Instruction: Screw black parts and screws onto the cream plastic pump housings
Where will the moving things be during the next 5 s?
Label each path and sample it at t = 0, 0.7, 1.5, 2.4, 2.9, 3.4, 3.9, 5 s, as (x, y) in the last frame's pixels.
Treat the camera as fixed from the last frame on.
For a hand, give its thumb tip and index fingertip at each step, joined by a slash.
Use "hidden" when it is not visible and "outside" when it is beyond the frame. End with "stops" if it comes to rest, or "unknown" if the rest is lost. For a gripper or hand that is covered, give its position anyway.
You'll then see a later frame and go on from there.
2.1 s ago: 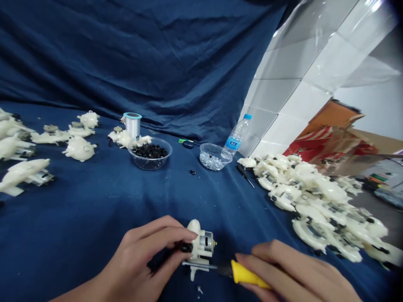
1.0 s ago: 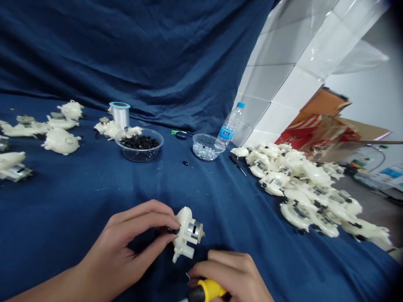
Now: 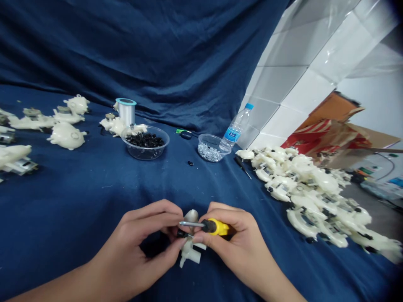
yellow-handled screwdriver: (212, 226) (212, 228) (246, 242) (239, 245) (244, 246) (245, 247) (246, 252) (245, 245)
small black plastic part: (181, 233) (176, 236) (174, 238) (174, 237) (180, 240) (180, 241) stops
left hand: (181, 232)/(195, 235) (180, 233)/(196, 240) (177, 236)/(188, 242) (176, 236)/(187, 243) (176, 235)/(192, 238) (177, 237)/(192, 241) (177, 239)/(194, 245) (179, 240)/(194, 246)
right hand: (189, 233)/(197, 243) (186, 234)/(192, 235) (247, 246)/(236, 229) (246, 246)/(230, 229) (265, 256)/(247, 235) (261, 250)/(253, 241) (257, 251)/(248, 249) (266, 253)/(252, 238)

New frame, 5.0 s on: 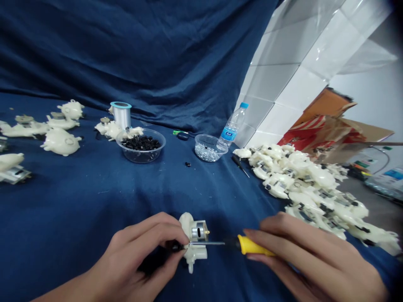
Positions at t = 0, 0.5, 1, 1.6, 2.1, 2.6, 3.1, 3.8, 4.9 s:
yellow-handled screwdriver: (241, 244) (240, 243) (241, 246) (238, 243) (236, 236) (237, 240) (235, 235) (233, 234) (235, 238)
left hand: (175, 243)/(190, 249) (174, 241)/(188, 247) (173, 240)/(187, 247) (172, 241)/(188, 248) (171, 240)/(188, 244) (173, 240)/(189, 244) (173, 240)/(188, 245) stops
right hand: (262, 251)/(248, 237) (252, 260)/(243, 238) (253, 252)/(245, 241) (252, 247)/(237, 230) (249, 245)/(236, 233) (246, 246)/(234, 229) (243, 247)/(234, 234) (245, 245)/(237, 236) (248, 243)/(234, 236)

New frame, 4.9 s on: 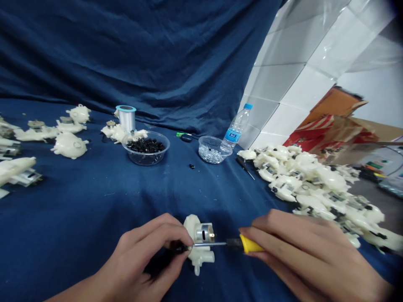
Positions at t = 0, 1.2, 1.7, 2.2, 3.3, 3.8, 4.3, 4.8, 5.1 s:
cream pump housing with motor: (198, 242) (197, 240) (197, 240) (198, 241) (197, 242) (197, 243) (196, 242) (195, 243) (190, 239)
small black plastic part: (180, 247) (178, 242) (179, 243) (180, 247) (179, 246) (179, 248) (178, 247) (177, 244) (173, 232)
small silver screw: (191, 246) (189, 241) (190, 242) (193, 244) (191, 244) (191, 246) (189, 247) (189, 242) (184, 232)
left hand: (178, 244)/(193, 247) (176, 238)/(190, 240) (177, 239)/(189, 242) (177, 243)/(188, 252) (176, 241)/(188, 247) (176, 244)/(189, 250) (176, 242)/(188, 245) (175, 239)/(187, 244) (174, 228)/(185, 229)
right hand: (257, 249)/(242, 241) (260, 248)/(241, 238) (260, 251)/(238, 237) (262, 249)/(241, 244) (255, 255)/(237, 240) (241, 253)/(254, 277) (259, 255)/(242, 243) (243, 267)/(232, 235) (250, 249)/(242, 242)

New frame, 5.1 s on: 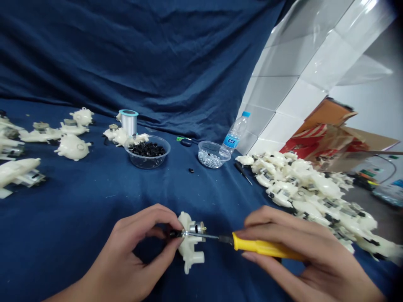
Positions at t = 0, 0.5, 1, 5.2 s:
yellow-handled screwdriver: (235, 242) (221, 211) (223, 211) (224, 229)
cream pump housing with motor: (190, 241) (182, 223) (185, 220) (188, 221)
small black plastic part: (174, 233) (174, 210) (178, 202) (182, 221)
small silver screw: (184, 233) (181, 210) (187, 204) (189, 225)
left hand: (174, 230)/(185, 230) (175, 210)/(185, 208) (177, 206)/(191, 199) (184, 222)/(187, 217)
right hand: (246, 251)/(239, 243) (225, 217)/(217, 209) (228, 217)/(222, 205) (228, 231)/(218, 219)

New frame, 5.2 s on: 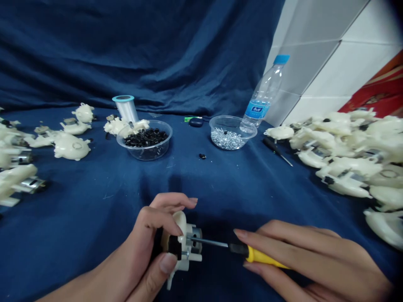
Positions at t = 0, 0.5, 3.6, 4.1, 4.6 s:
left hand: (177, 248)/(184, 237) (166, 251)/(185, 250) (180, 256)/(180, 248) (182, 263)/(181, 252) (180, 251)/(189, 245)

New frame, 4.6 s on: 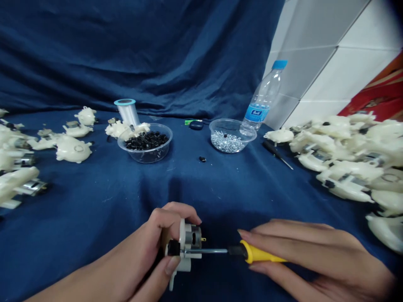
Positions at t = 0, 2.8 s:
right hand: (256, 258)/(247, 243) (255, 250)/(245, 235)

